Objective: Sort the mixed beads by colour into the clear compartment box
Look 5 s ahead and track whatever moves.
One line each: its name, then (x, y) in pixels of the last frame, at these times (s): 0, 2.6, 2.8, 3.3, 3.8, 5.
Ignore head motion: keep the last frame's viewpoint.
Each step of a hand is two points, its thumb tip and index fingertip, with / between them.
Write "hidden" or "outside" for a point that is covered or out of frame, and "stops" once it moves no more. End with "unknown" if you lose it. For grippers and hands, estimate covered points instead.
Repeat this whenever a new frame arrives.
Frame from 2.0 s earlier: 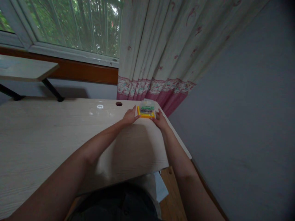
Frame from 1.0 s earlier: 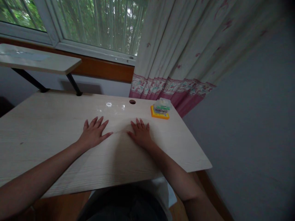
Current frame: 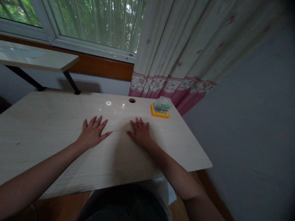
yellow plastic box: (160, 113) hidden (147, 113) (141, 113) (135, 112) (135, 112)
small clear box for yellow beads: (165, 101) hidden (150, 101) hidden hidden (125, 121)
clear box for green beads: (162, 106) hidden (149, 106) hidden hidden (124, 126)
clear box of dark beads: (161, 110) hidden (148, 111) hidden hidden (127, 130)

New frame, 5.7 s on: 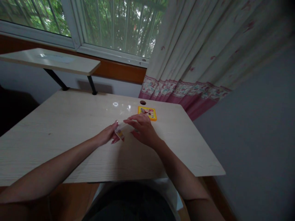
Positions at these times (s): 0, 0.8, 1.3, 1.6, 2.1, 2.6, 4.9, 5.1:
small clear box for yellow beads: (121, 131) (119, 121) (114, 118) (108, 115) (94, 113) (89, 115) hidden (80, 98)
left hand: (117, 121)/(123, 139) (114, 124)/(122, 116) (117, 119)/(119, 114) (111, 112)/(113, 116) (95, 112)/(98, 117) (86, 117)/(88, 112) unknown
right hand: (132, 130)/(124, 121) (121, 128)/(122, 116) (117, 125)/(117, 119) (109, 120)/(112, 116) (96, 116)/(97, 112) (99, 117)/(99, 113) (139, 130)/(138, 116) (134, 130)/(134, 115)

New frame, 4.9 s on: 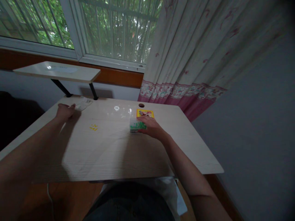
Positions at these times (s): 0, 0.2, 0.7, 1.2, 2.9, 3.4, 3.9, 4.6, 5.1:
clear box for green beads: (138, 125) (133, 124) (104, 118) (93, 119) (94, 117) (93, 118) (92, 120) (73, 116) (59, 112)
right hand: (138, 132)/(136, 118) (133, 131)/(132, 117) (107, 124)/(105, 116) (96, 119)/(97, 118) unknown

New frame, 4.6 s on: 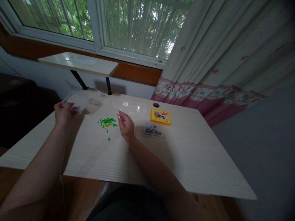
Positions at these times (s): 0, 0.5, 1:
clear box for green beads: (87, 109) (75, 104) (83, 101)
right hand: (119, 118)/(118, 112) (119, 118)/(116, 113) (144, 131)/(141, 117)

